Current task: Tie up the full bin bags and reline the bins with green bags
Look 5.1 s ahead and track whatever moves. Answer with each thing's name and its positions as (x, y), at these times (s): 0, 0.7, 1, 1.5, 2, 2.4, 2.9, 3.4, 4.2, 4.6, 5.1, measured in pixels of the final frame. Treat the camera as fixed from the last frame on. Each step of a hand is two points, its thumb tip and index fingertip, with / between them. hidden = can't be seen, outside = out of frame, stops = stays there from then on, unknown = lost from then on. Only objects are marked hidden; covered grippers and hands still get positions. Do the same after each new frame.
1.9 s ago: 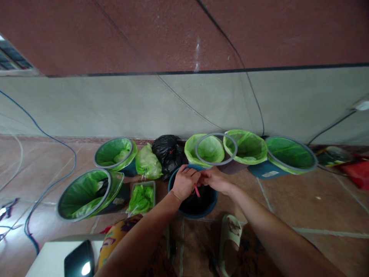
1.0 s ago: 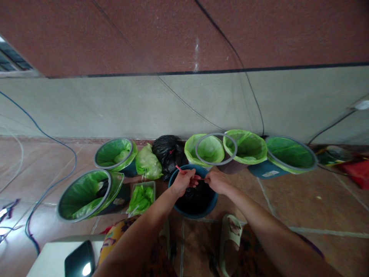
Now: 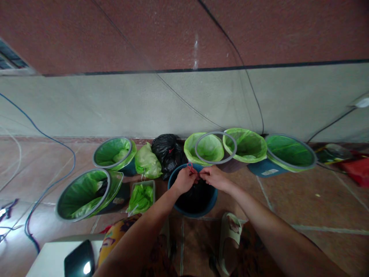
black bin bag with red drawstring: (195, 197) (195, 197) (195, 198) (194, 198) (195, 197) (196, 196) (194, 195) (180, 180) (153, 151) (161, 154) (159, 151)
left hand: (197, 176)/(198, 177) (193, 179)/(197, 178) (194, 175)/(198, 174) (199, 175)/(199, 175) (190, 180)/(194, 181) (192, 197)/(191, 182) (196, 179)/(199, 183) (177, 155)/(176, 146) (154, 167)/(150, 160) (140, 204)/(138, 200) (129, 203)/(133, 203)
right hand: (200, 176)/(198, 179) (199, 180)/(199, 183) (199, 174)/(197, 179) (199, 174)/(199, 180) (206, 177)/(204, 179) (206, 184)/(200, 172) (199, 192)/(196, 175) (183, 154)/(180, 151) (157, 155)/(155, 145) (160, 161)/(162, 156) (153, 167)/(152, 161)

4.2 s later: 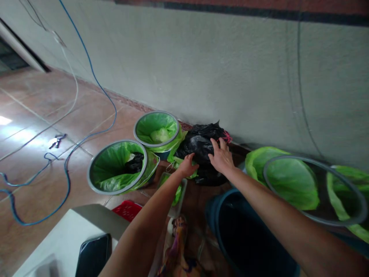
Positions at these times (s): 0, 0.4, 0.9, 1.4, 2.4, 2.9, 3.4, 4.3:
green bin liner: (176, 192) (168, 190) (166, 191) (167, 210) hidden outside outside hidden
left hand: (198, 167)/(194, 154) (166, 199)/(164, 192) (156, 193)/(159, 194) (162, 190)/(165, 191) (218, 196)/(224, 186) (232, 197)/(235, 196) (243, 216)/(249, 216) outside/(356, 272)
right hand: (210, 155)/(212, 139) (201, 159)/(204, 152) (199, 167)/(198, 158) (182, 184)/(176, 184) outside outside outside outside

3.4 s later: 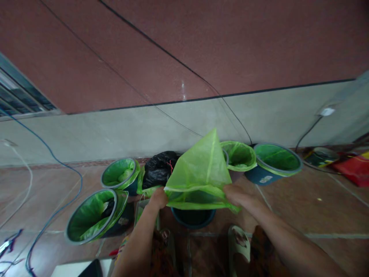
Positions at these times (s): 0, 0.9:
left hand: (166, 190)/(167, 188) (188, 184)/(188, 182)
right hand: (219, 183)/(224, 187) (187, 205)/(177, 197)

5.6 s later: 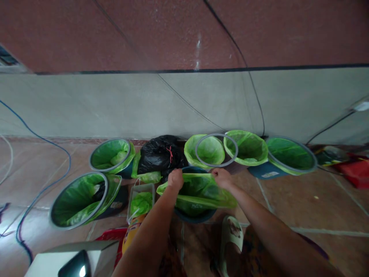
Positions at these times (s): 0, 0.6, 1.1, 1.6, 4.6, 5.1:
left hand: (179, 177)/(182, 175) (186, 175)/(186, 179) (186, 174)/(184, 180) (193, 177)/(194, 178) (166, 197)/(166, 197) unknown
right hand: (215, 176)/(211, 178) (206, 175)/(204, 176) (204, 176)/(204, 177) (201, 180)/(198, 178) (217, 208)/(213, 209) (209, 219)/(213, 220)

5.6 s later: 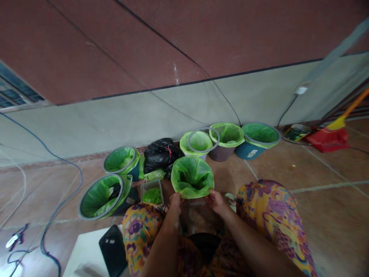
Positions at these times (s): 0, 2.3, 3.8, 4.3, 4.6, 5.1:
right hand: (209, 191)/(209, 193) (178, 182)/(179, 183) (187, 162)/(185, 163) (180, 157)/(180, 157) (181, 163)/(180, 163) (190, 162)/(185, 160)

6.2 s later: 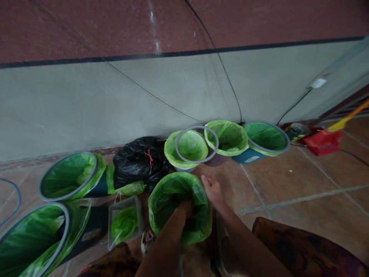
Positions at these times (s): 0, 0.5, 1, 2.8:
grey plastic bin ring: (197, 145) (201, 144) (187, 190) (181, 202)
right hand: (203, 176)/(201, 176) (210, 154)/(211, 158) (206, 204)/(205, 211) (196, 181)/(190, 174)

